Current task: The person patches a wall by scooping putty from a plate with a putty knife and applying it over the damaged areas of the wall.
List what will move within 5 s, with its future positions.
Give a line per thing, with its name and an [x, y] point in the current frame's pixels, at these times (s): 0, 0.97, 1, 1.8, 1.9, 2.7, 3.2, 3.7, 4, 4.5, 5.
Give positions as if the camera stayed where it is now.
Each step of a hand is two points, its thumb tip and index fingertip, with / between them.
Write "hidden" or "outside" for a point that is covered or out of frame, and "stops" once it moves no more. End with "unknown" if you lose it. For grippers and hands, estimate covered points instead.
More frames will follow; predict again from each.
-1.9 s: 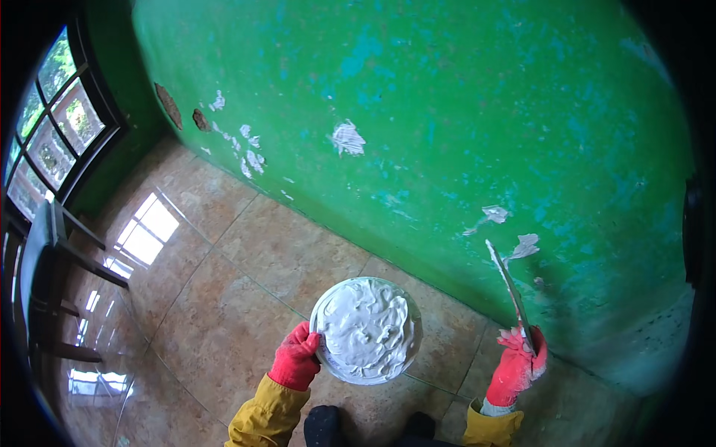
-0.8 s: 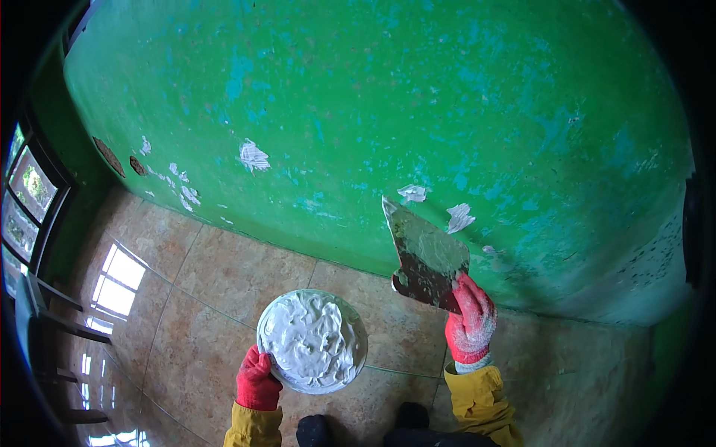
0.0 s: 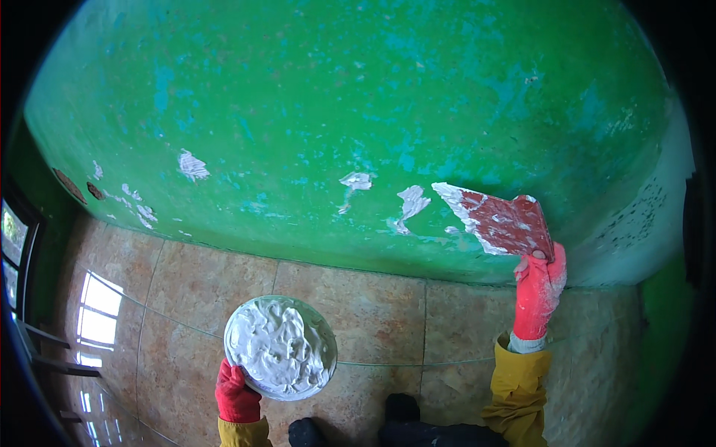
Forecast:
round plate of white putty: [281, 348] [322, 344] stops
wide red putty knife: [501, 221] [501, 247] [500, 245] [509, 251] [508, 246] [472, 263] [502, 247] [495, 245] [497, 257] [482, 250] [489, 271]
left hand: [234, 368]/[241, 350] [274, 359]/[279, 344] [275, 358]/[281, 343] [283, 356]/[286, 337] stops
right hand: [538, 250]/[537, 242] [534, 255]/[534, 255] [533, 254]/[532, 253] [543, 268]/[544, 260] [541, 264]/[542, 255] [509, 273]/[509, 263] [536, 259]/[536, 257] [523, 253]/[524, 254] [531, 265]/[528, 266] [521, 260]/[510, 263] [524, 285]/[518, 286]

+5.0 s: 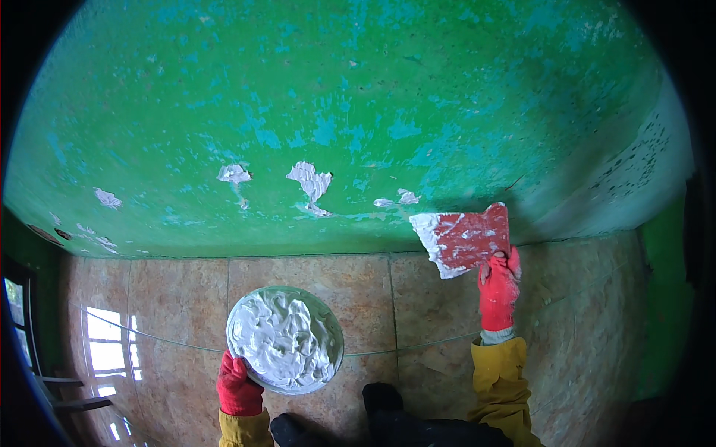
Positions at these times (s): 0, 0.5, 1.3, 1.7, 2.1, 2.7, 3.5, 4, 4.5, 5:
round plate of white putty: [285, 340] [283, 340] [280, 341] [271, 345] [267, 345] [263, 347] [253, 351] stops
wide red putty knife: [464, 238] [462, 227] [440, 237] [393, 206] [384, 226] [387, 231] [399, 228] [414, 223] [330, 211] [336, 201]
right hand: [508, 251]/[501, 252] [492, 247]/[492, 246] [480, 255]/[482, 255] [438, 225]/[440, 228] [425, 239]/[425, 242] [423, 246]/[425, 248] [443, 248]/[444, 250] [449, 250]/[451, 250] [379, 230]/[385, 227] [379, 234]/[386, 229]

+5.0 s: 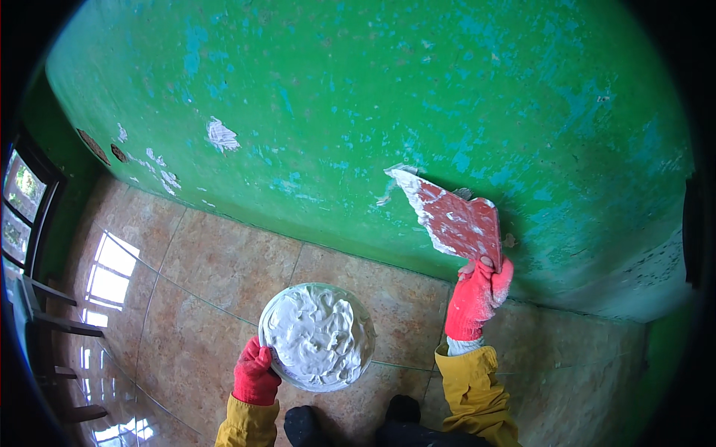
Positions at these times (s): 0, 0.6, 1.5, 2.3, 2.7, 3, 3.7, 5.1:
round plate of white putty: [318, 336] [316, 338] [305, 335] [179, 288] [173, 280] [176, 281] [178, 284] [163, 294]
wide red putty knife: [455, 220] [462, 225] [433, 238] [304, 185] [319, 196] [325, 186] [316, 179] [221, 196]
left hand: [264, 348]/[272, 336] [263, 350]/[272, 337] [257, 354]/[265, 342] [144, 300]/[153, 291] [138, 291]/[148, 285] [140, 293]/[151, 285] [142, 298]/[153, 290] [138, 310]/[145, 305]
right hand: [483, 257]/[489, 254] [487, 264]/[492, 261] [470, 267]/[473, 264] [338, 211]/[340, 202] [342, 230]/[347, 227] [352, 215]/[358, 213] [337, 212]/[345, 204] [236, 210]/[238, 201]

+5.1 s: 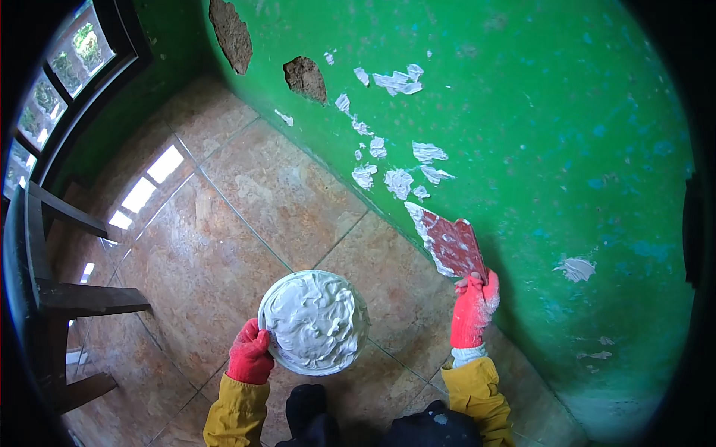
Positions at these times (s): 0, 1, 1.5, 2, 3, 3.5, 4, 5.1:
round plate of white putty: [314, 322] [311, 316] [310, 315] [309, 317] [301, 316] stops
wide red putty knife: [450, 244] [433, 218] [444, 230] [417, 221] [399, 213] [393, 197] [405, 186] [481, 232]
left hand: [263, 331]/[270, 321] [262, 326]/[268, 317] [261, 327]/[267, 318] [259, 327]/[265, 319] [251, 326]/[258, 318] stops
right hand: [472, 277]/[475, 266] [453, 252]/[455, 241] [465, 261]/[466, 254] [443, 252]/[445, 242] [418, 240]/[419, 233] [415, 230]/[415, 219] [425, 220]/[427, 213] [504, 266]/[506, 258]

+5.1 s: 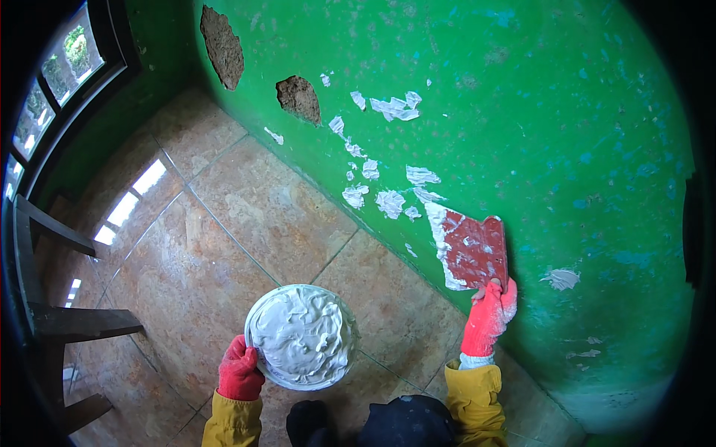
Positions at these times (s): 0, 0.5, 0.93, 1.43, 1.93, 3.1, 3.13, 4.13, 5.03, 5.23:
round plate of white putty: [301, 336] [302, 338] [304, 339] [305, 341] [303, 341] [302, 341] [301, 340] [286, 338] stops
wide red putty knife: [470, 248] [473, 241] [461, 217] [470, 234] [461, 231] [462, 233] [457, 223] [378, 139] [397, 150] [382, 143]
right hand: [493, 279]/[494, 272] [496, 272]/[496, 264] [489, 252]/[489, 244] [497, 268]/[497, 261] [487, 261]/[488, 252] [490, 273]/[493, 262] [485, 266]/[488, 254] [395, 199]/[403, 170] [423, 207]/[427, 183] [407, 195]/[409, 172]

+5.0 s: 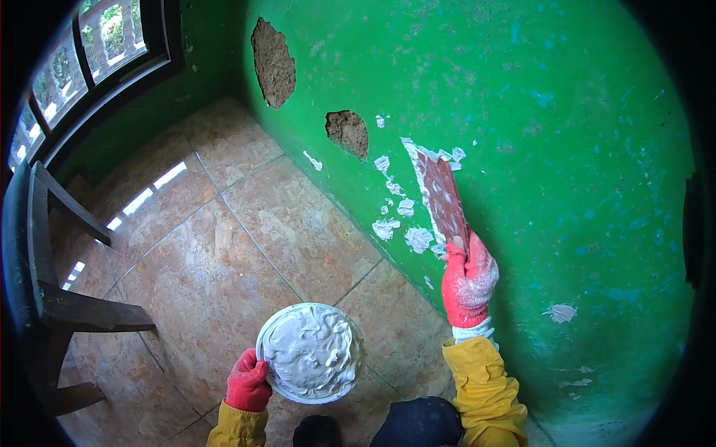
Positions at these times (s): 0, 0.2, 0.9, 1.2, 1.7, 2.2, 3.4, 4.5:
round plate of white putty: [310, 353] [311, 354] [308, 352] [316, 348] [302, 334] [366, 341] [427, 379] [254, 267]
wide red putty knife: [439, 196] [427, 187] [426, 157] [412, 211] [393, 257] [451, 355] [507, 420] [336, 244]
left hand: [261, 361]/[268, 354] [262, 361]/[268, 356] [261, 361]/[266, 355] [272, 355]/[278, 350] [265, 346]/[269, 339] [327, 359]/[329, 338] [390, 396]/[396, 367] [228, 287]/[228, 272]
right hand: [455, 246]/[461, 226] [443, 235]/[446, 215] [439, 206]/[444, 192] [444, 242]/[437, 236] [444, 269]/[437, 265] [495, 375]/[487, 366] [539, 418]/[537, 413] [366, 255]/[361, 261]

